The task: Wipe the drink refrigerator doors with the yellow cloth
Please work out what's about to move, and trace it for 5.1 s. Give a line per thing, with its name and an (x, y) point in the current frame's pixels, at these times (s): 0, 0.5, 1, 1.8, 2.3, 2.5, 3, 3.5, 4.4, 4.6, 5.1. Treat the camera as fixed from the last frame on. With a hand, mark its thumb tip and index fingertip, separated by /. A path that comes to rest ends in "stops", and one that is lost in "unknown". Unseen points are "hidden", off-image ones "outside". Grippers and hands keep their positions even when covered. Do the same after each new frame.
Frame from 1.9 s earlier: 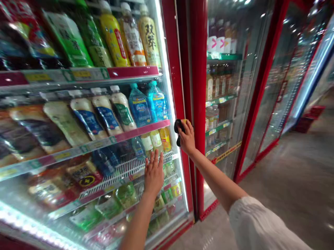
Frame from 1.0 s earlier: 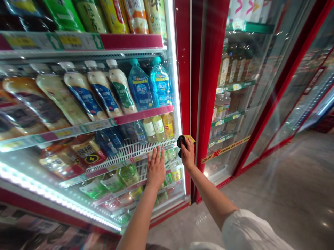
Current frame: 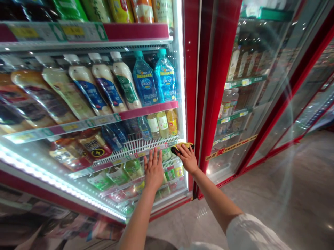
yellow and black cloth: (182, 148) (177, 153) (170, 157) (146, 153) (131, 164) (125, 168) (136, 166) (130, 158) (126, 171) (103, 179) (109, 180)
left hand: (160, 166)/(161, 150) (151, 170)/(151, 155) (138, 179)/(141, 163) (109, 189)/(112, 170) (93, 198)/(96, 178) (90, 199)/(93, 180) (84, 199)/(88, 180) (82, 201)/(85, 180) (67, 215)/(73, 192) (66, 216)/(74, 193) (69, 215)/(76, 194)
right hand: (182, 154)/(174, 150) (176, 159)/(169, 157) (169, 164)/(161, 163) (142, 163)/(135, 155) (126, 173)/(120, 166) (123, 177)/(116, 173) (131, 175)/(127, 165) (122, 167)/(121, 156) (118, 180)/(115, 176) (97, 189)/(95, 188) (103, 189)/(97, 187)

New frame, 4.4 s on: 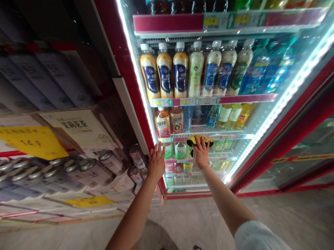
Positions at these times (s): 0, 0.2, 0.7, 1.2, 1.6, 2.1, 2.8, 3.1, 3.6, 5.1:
yellow and black cloth: (199, 142) (182, 143) (185, 146) (181, 143) (172, 147) (169, 147) (169, 155) (167, 155) (164, 151) (172, 152)
left hand: (160, 160)/(165, 146) (159, 161)/(164, 147) (159, 161)/(164, 148) (152, 167)/(156, 152) (148, 169)/(153, 157) (147, 173)/(151, 159) (153, 176)/(154, 162) (153, 176)/(154, 162) (156, 171)/(157, 162) (159, 163)/(158, 156)
right hand: (192, 148)/(189, 144) (178, 150)/(175, 149) (181, 151)/(176, 149) (174, 150)/(170, 146) (166, 154)/(163, 153) (162, 156)/(161, 155) (166, 161)/(161, 159) (165, 162)/(161, 161) (160, 158)/(159, 158) (170, 157)/(165, 154)

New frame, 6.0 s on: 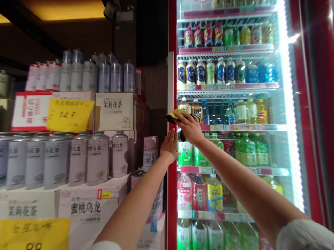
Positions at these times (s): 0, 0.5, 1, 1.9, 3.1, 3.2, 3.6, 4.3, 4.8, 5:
yellow and black cloth: (182, 119) (176, 106) (176, 118) (179, 136) (209, 138) (218, 141) (212, 139) (214, 136) (220, 132) (244, 136)
left hand: (178, 154)/(178, 132) (169, 137)/(165, 119) (164, 133)/(167, 115) (165, 150)/(166, 134) (190, 146)/(192, 132) (194, 149)/(196, 136) (197, 150)/(198, 136) (198, 150)/(198, 136) (201, 148)/(202, 133) (208, 151)/(212, 135)
right hand: (180, 125)/(173, 121) (175, 111)/(167, 108) (177, 124)/(166, 120) (177, 144)/(171, 143) (205, 146)/(197, 139) (212, 146)/(205, 139) (210, 147)/(203, 141) (212, 144)/(204, 138) (218, 140)/(209, 131) (236, 140)/(232, 129)

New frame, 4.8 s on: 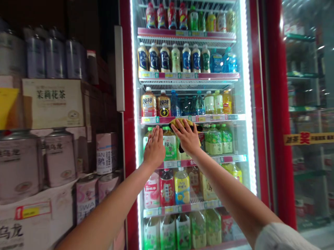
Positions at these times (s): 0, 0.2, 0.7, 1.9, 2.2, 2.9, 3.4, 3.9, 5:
yellow and black cloth: (183, 127) (205, 130) (222, 129) (231, 133) (253, 135) (257, 152) (262, 168) (262, 163) (238, 156)
left hand: (162, 145)/(163, 128) (169, 148)/(172, 130) (183, 147)/(186, 130) (217, 151)/(220, 134) (221, 151)/(224, 134) (230, 164)/(235, 148) (233, 172)/(237, 155) (232, 173)/(236, 156) (207, 174)/(209, 155)
right hand: (181, 135)/(171, 126) (199, 134)/(194, 122) (214, 132)/(213, 121) (228, 138)/(222, 127) (246, 136)/(246, 125) (251, 154)/(250, 142) (259, 170)/(258, 157) (259, 164)/(259, 151) (231, 160)/(223, 152)

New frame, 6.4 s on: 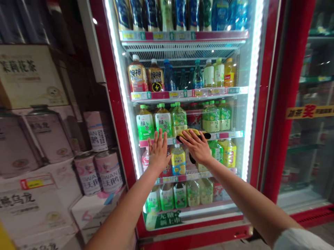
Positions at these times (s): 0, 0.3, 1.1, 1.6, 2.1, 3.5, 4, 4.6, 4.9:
yellow and black cloth: (193, 138) (191, 121) (173, 140) (160, 134) (163, 136) (142, 140) (133, 137) (135, 146) (135, 154)
left hand: (170, 152)/(166, 132) (160, 154)/(154, 133) (151, 160)/(149, 139) (153, 157)/(148, 143) (176, 148)/(178, 133) (151, 152)/(154, 139) (144, 148)/(140, 133) (147, 154)/(140, 140) (142, 163)/(143, 149)
right hand: (188, 144)/(179, 136) (185, 127)/(181, 114) (169, 147)/(158, 141) (154, 137)/(155, 124) (180, 129)/(177, 125) (170, 148)/(165, 139) (170, 152)/(164, 143) (166, 161)/(159, 151) (173, 162)/(165, 153)

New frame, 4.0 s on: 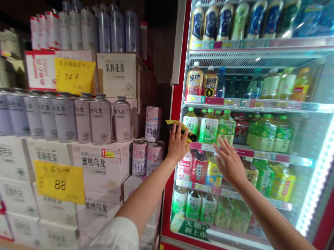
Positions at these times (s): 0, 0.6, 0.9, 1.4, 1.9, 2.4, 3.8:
yellow and black cloth: (180, 132) (179, 140) (177, 148) (185, 145) (200, 149) (211, 154) (231, 145)
left hand: (187, 145)/(188, 130) (188, 151)/(186, 136) (182, 158)/(186, 146) (192, 156)/(195, 142) (207, 161)/(212, 146) (214, 163)/(219, 149) (237, 157)/(241, 140)
right hand: (216, 155)/(211, 144) (210, 163)/(203, 152) (217, 167)/(208, 155) (227, 169)/(218, 157) (239, 168)/(233, 156) (247, 168)/(240, 156) (259, 171)/(249, 156)

